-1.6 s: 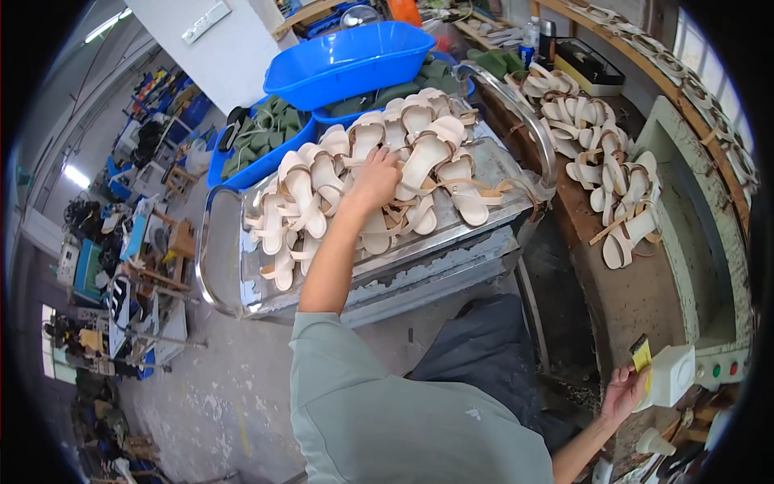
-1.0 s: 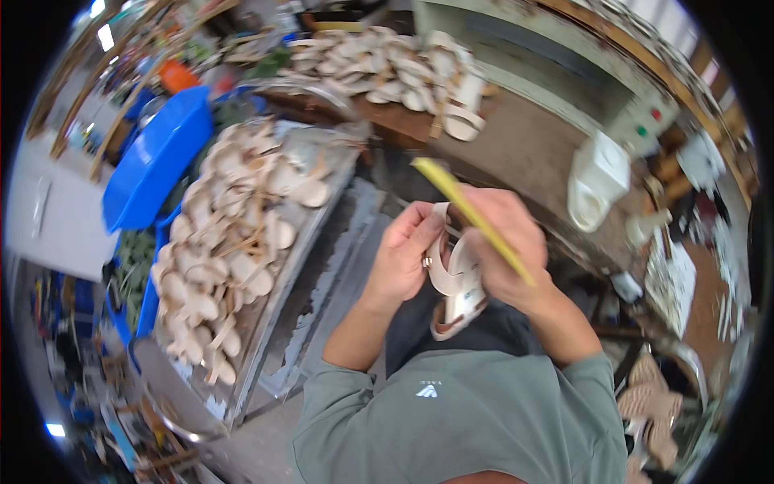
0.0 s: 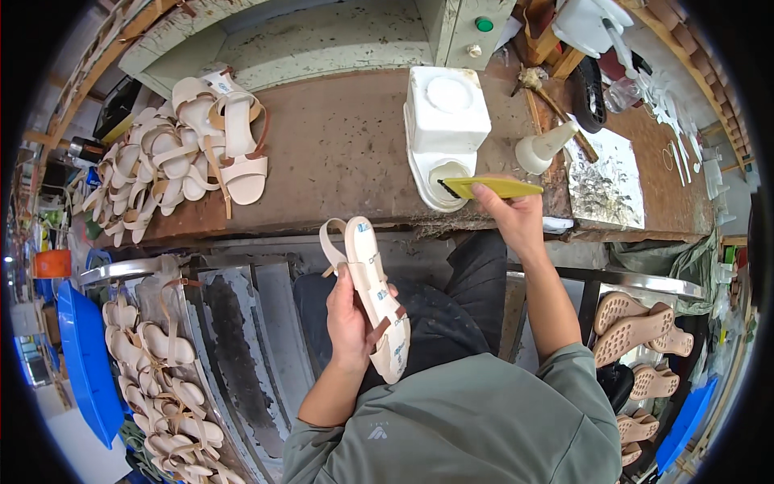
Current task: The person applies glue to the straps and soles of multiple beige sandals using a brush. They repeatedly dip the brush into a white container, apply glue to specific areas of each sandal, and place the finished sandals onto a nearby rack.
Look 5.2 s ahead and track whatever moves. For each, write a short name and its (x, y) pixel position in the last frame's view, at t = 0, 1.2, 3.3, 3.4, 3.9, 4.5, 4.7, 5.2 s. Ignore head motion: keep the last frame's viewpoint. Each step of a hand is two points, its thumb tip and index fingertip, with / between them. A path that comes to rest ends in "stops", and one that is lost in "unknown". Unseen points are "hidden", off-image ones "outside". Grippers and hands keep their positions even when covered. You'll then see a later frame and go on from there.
yellow glue brush: (490, 188) (468, 261) (494, 385) (500, 391) (522, 401) (534, 402) (535, 395) (563, 430)
beige sandal with brown strap: (375, 299) (418, 294) (418, 294) (422, 297) (426, 301) (423, 307) (427, 311) (435, 340)
left hand: (335, 269)/(374, 268) (349, 263)/(411, 250) (335, 302)/(400, 285) (341, 303)/(407, 285) (356, 319)/(425, 300) (367, 356)/(437, 325) (380, 375)/(454, 342) (434, 426)/(483, 377)
right hand: (480, 189)/(476, 184) (459, 273)/(458, 250) (484, 395)/(490, 375) (489, 401)/(493, 383) (516, 417)/(514, 393) (521, 416)/(526, 396) (522, 394)/(533, 386) (549, 426)/(555, 431)

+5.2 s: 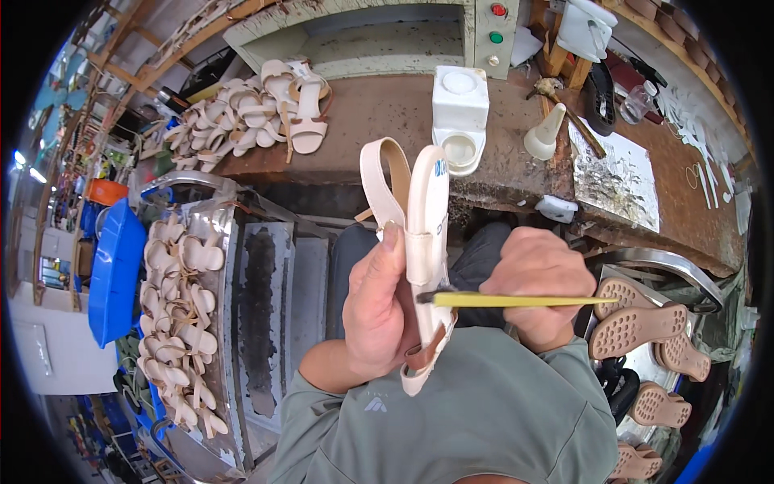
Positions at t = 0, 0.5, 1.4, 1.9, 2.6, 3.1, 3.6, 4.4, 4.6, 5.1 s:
yellow glue brush: (514, 300) (524, 210) (486, 153) (479, 149) (445, 237) (465, 191) (466, 210) (444, 203) (442, 205) (419, 267)
beige sandal with brown strap: (426, 266) (376, 200) (354, 171) (347, 181) (316, 218) (312, 211) (319, 200) (329, 182) (334, 183) (311, 185)
left hand: (377, 231)/(430, 216) (319, 167)/(358, 149) (366, 183)/(376, 182) (382, 200)/(386, 195) (387, 224)/(392, 206) (389, 220)/(389, 201) (379, 233)/(388, 213) (362, 232)/(377, 212) (360, 242)/(377, 211) (338, 219)/(354, 195)
right hand: (499, 295)/(500, 287) (528, 190)/(514, 190) (477, 153)/(477, 152) (474, 145)/(472, 150) (446, 253)/(436, 223) (476, 204)/(463, 186) (447, 234)/(446, 202) (434, 225)/(434, 197) (436, 228)/(434, 197) (412, 273)/(411, 237)

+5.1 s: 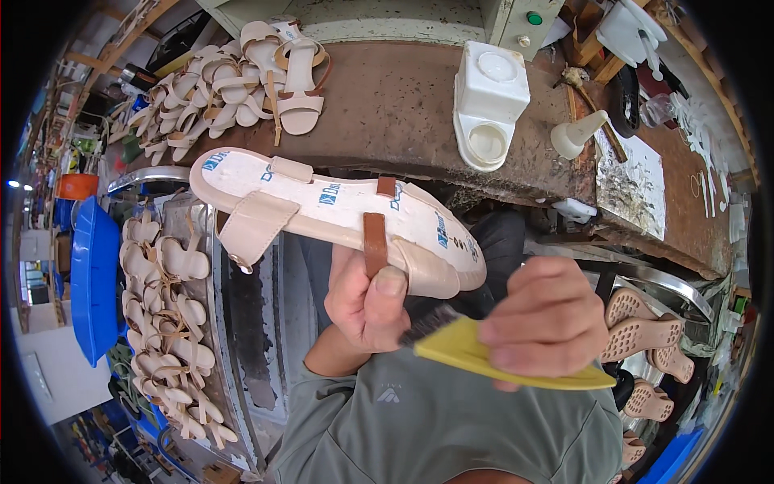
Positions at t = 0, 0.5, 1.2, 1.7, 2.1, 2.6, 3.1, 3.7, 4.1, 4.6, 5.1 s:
yellow glue brush: (508, 359) (537, 334) (534, 284) (531, 236) (485, 240) (494, 196) (501, 212) (511, 157) (519, 157) (498, 283) (505, 301)
beige sandal with brown strap: (339, 218) (355, 210) (386, 209) (369, 202) (384, 209) (365, 274) (376, 216) (405, 200) (419, 197) (409, 216) (409, 244)
left hand: (385, 272)/(400, 233) (357, 247)/(365, 184) (381, 254)/(401, 197) (395, 288)/(424, 267) (350, 280)/(400, 230) (284, 274)/(325, 287) (356, 266)/(339, 243) (402, 225)/(406, 206) (423, 228)/(435, 210) (427, 251)/(450, 220) (419, 282)/(413, 247)
right hand: (492, 357)/(503, 326) (518, 370)/(526, 333) (524, 298)/(521, 275) (520, 250)/(517, 233) (475, 244)/(469, 219) (479, 171)/(450, 182) (487, 181)/(480, 205) (501, 158)/(499, 152) (510, 156)/(507, 158) (488, 286)/(475, 275) (497, 334)/(498, 315)

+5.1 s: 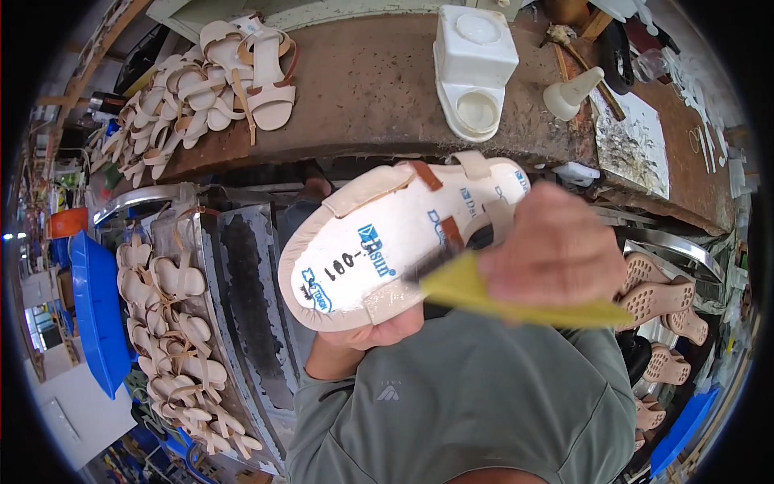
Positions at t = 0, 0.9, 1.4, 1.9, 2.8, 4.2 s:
yellow glue brush: (520, 296) (560, 335) (504, 342) (417, 385) (479, 205) (512, 125)
beige sandal with brown strap: (405, 238) (412, 235) (376, 258) (323, 271) (287, 227) (357, 161)
left hand: (421, 279)/(409, 242) (389, 262)/(345, 213) (401, 296)/(383, 259) (376, 293)/(345, 275) (275, 277)/(237, 252) (359, 194)/(377, 188)
right hand: (513, 333)/(513, 314) (552, 330)/(547, 323) (504, 366)/(497, 363) (423, 414)/(412, 394) (456, 193)/(445, 204) (501, 126)/(499, 120)

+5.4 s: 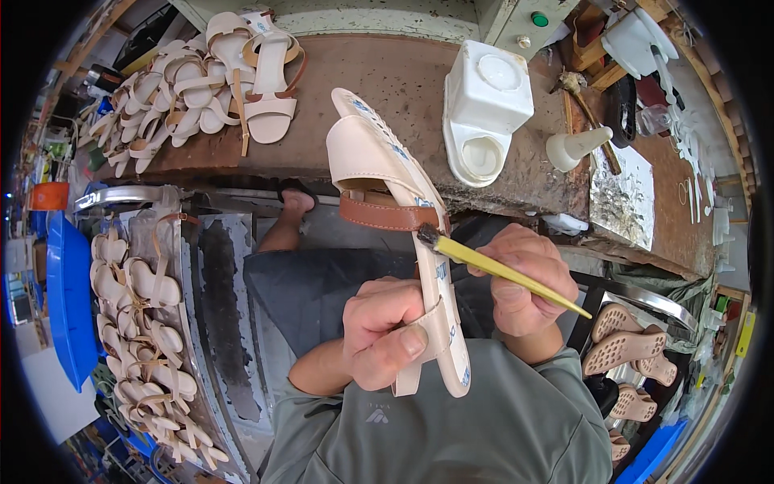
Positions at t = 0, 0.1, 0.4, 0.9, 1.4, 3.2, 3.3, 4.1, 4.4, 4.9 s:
yellow glue brush: (502, 270) (502, 279) (506, 307) (518, 335) (522, 389) (533, 254) (544, 213) (491, 316) (457, 170) hidden
beige sandal with brown strap: (411, 236) (411, 241) (408, 248) (401, 247) (403, 250) (372, 300) (376, 305) (371, 190) (327, 9) hidden
left hand: (425, 343)/(424, 339) (425, 348)/(421, 343) (417, 362)/(415, 354) (410, 368)/(401, 356) (410, 371)/(413, 362) (334, 410)/(374, 403) (337, 416)/(377, 409) (337, 310)/(328, 258) (343, 192)/(356, 167) unknown
right hand: (484, 282)/(496, 260) (485, 289)/(498, 268) (487, 315)/(499, 294) (501, 346)/(509, 326) (503, 397)/(508, 378) (513, 288)/(492, 263) (533, 215)/(496, 202) (467, 306)/(454, 316) (413, 158)/(415, 181) unknown

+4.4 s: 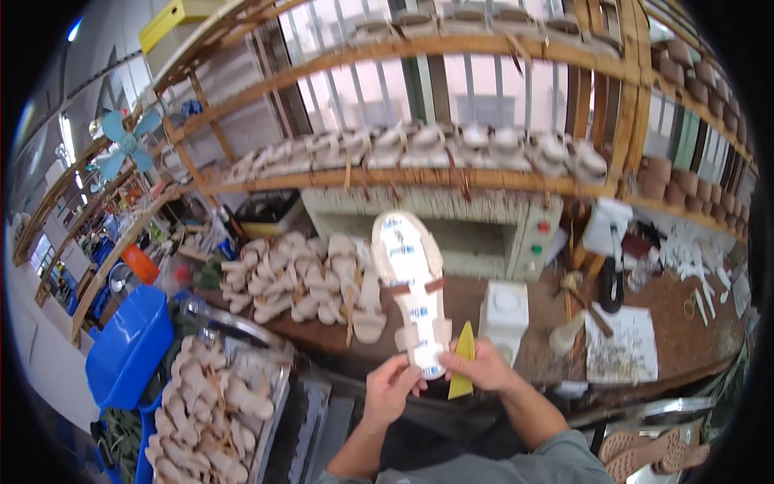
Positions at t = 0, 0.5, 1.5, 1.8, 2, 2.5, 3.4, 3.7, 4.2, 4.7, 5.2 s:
yellow glue brush: (463, 361) (525, 245) (502, 267) (460, 330) (455, 367) (456, 401) (455, 378) (517, 357) (517, 358) (494, 373) (495, 405)
beige sandal with brown strap: (414, 290) (287, 37) hidden hidden hidden hidden hidden hidden hidden hidden hidden
beige sandal with brown strap: (248, 398) (248, 398) (248, 398) (248, 398) (251, 391) (266, 391) (445, 439) (429, 420) (443, 400) (455, 404) (458, 419)
left hand: (415, 369)/(421, 360) (266, 70)/(275, 73) (382, 333)/(388, 333) (248, 415)/(243, 404) (244, 403)/(241, 396) (277, 397)/(272, 396) (431, 424)/(455, 426) (413, 397)/(433, 395) (426, 376)/(447, 375) (431, 383)/(462, 381) (430, 400)/(465, 402)
right hand: (444, 356)/(446, 366) (503, 237)/(495, 249) (510, 251)/(494, 257) (472, 326)/(461, 324) (469, 362)/(453, 368) (468, 401)/(451, 405) (451, 383)/(451, 365) (510, 358)/(509, 355) (509, 359)/(509, 359) (485, 377)/(487, 370) (487, 411)/(490, 401)

